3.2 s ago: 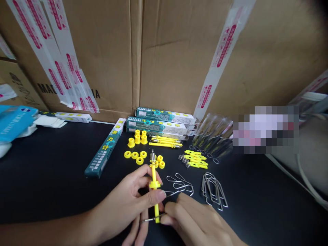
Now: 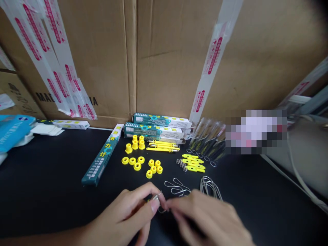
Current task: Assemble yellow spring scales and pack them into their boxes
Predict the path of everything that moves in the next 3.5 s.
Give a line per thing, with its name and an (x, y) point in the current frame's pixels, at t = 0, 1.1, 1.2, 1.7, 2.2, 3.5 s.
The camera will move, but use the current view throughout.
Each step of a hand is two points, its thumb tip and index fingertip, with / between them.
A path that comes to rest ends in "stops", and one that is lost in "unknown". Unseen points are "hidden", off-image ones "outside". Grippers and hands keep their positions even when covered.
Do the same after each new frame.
yellow plunger rod with spring: (155, 202) (154, 209) (153, 207) (144, 221) (151, 202) (141, 206)
metal wire hook: (164, 209) (172, 209) (172, 208) hidden hidden hidden
flat yellow slotted connector: (196, 169) (195, 164) (198, 163) (169, 188) (168, 190) (172, 187)
left hand: (161, 196)/(164, 216) (169, 214)/(158, 206) (166, 205)/(158, 206) (163, 199)/(159, 194) (167, 200)/(159, 199) (159, 189)/(154, 188)
right hand: (186, 199)/(176, 195) (202, 166)/(201, 169) (202, 167)/(202, 172) (170, 190)/(166, 186) (169, 191)/(166, 188) (172, 189)/(172, 185)

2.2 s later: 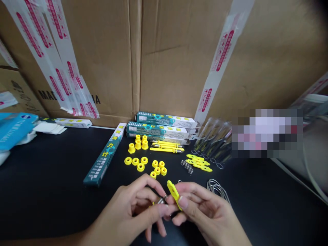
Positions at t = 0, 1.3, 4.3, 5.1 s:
yellow plunger rod with spring: (156, 206) (144, 210) (138, 229) (138, 226)
left hand: (173, 205)/(164, 202) (164, 192)/(158, 190) (161, 200)/(156, 200) (164, 199)/(144, 196)
right hand: (175, 196)/(172, 191) (178, 193)/(178, 189) unknown

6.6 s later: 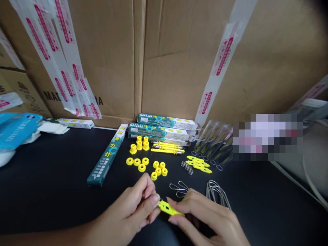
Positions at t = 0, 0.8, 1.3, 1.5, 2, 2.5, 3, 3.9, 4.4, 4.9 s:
yellow plunger rod with spring: (147, 209) (149, 204) hidden hidden hidden hidden (138, 217) hidden hidden hidden
flat yellow slotted connector: (170, 209) (174, 206) (170, 201) (174, 207) (178, 200) (176, 197) (168, 181) (174, 190) (170, 190) (171, 193)
small metal nut: hidden hidden hidden hidden hidden hidden hidden (190, 169) (182, 184) (176, 192)
left hand: (164, 189)/(149, 202) (169, 200)/(160, 195) (162, 191)/(152, 220) (163, 190)/(151, 215) (163, 191)/(151, 220) (169, 203)/(170, 221) (166, 183)/(154, 206) (169, 194)/(155, 214) (163, 191)/(155, 212) (165, 197)/(158, 214)
right hand: (171, 215)/(167, 214) (174, 206)/(166, 209) (169, 204)/(167, 209) (169, 207)/(167, 210) (176, 201)/(172, 205) (177, 201)/(175, 186) (191, 173)/(195, 170) (192, 167)/(193, 163) (184, 185)/(179, 179) (177, 193)/(175, 189)

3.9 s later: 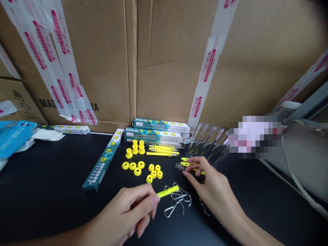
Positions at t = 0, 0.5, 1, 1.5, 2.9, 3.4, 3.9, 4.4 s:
yellow plunger rod with spring: hidden hidden hidden (139, 212) (153, 204) (148, 232) (140, 241) (144, 240)
flat yellow slotted connector: (168, 191) (164, 192) (165, 194) (165, 197) (187, 174) (170, 193) (164, 202) (165, 198)
small metal nut: (184, 171) (175, 185) (170, 193) (168, 196) (190, 172) (173, 191) hidden hidden
left hand: (163, 196)/(150, 217) (157, 194)/(151, 214) (160, 199)/(153, 217) (163, 207)/(160, 218) (154, 182)/(161, 221) (161, 190)/(162, 217) (166, 205)/(163, 220) (167, 205)/(173, 220)
right hand: (186, 169)/(187, 165) (177, 187)/(173, 181) (170, 195)/(169, 190) (170, 198)/(168, 189) (193, 168)/(190, 163) (176, 188)/(172, 183) (165, 204)/(163, 199) (169, 195)/(168, 186)

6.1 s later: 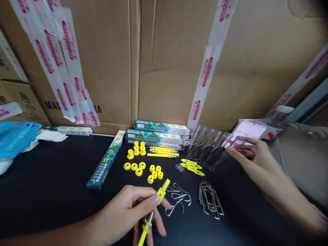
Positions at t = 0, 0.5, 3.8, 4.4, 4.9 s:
yellow plunger rod with spring: (145, 230) (143, 235) (155, 195) (151, 192) (151, 194)
flat yellow slotted connector: (162, 191) (164, 195) (142, 146) (132, 148) (128, 149)
clear plastic tube: (223, 152) hidden (151, 179) (145, 178) (143, 180)
left hand: (164, 193)/(170, 211) (166, 196)/(171, 216) (170, 227)/(171, 217) (164, 217)/(166, 212) (162, 219)/(165, 215)

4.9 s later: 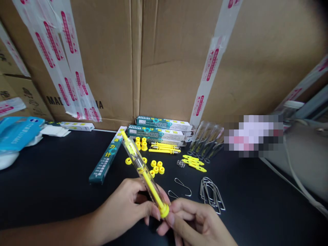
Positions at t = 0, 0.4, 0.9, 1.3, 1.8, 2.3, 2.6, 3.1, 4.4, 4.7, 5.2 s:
yellow plunger rod with spring: (152, 188) (152, 191) (153, 190) (151, 190) (151, 191) (152, 192) (152, 193) (153, 197) (149, 184) (147, 178) (147, 179)
metal wire hook: (170, 213) (169, 212) (169, 212) (169, 214) (170, 216) (171, 217) (171, 216) (171, 223) (178, 210) (169, 209) (163, 207)
flat yellow slotted connector: (129, 144) (128, 149) (131, 147) (132, 149) (129, 148) (132, 148) (129, 152) (134, 150) (127, 142) (127, 137) (131, 136)
clear plastic tube: (145, 174) (144, 178) (145, 175) (145, 177) (144, 177) (146, 178) (145, 179) (146, 182) (141, 169) (140, 164) (141, 163)
left hand: (163, 212)/(166, 208) (164, 211)/(166, 211) (168, 211)/(167, 206) (161, 206)/(164, 193) (158, 203)/(161, 191) (157, 206)/(156, 187) (158, 203)/(156, 195) (159, 203)/(156, 200) (159, 189)/(155, 178) (154, 182)/(153, 174) (154, 185)/(159, 169)

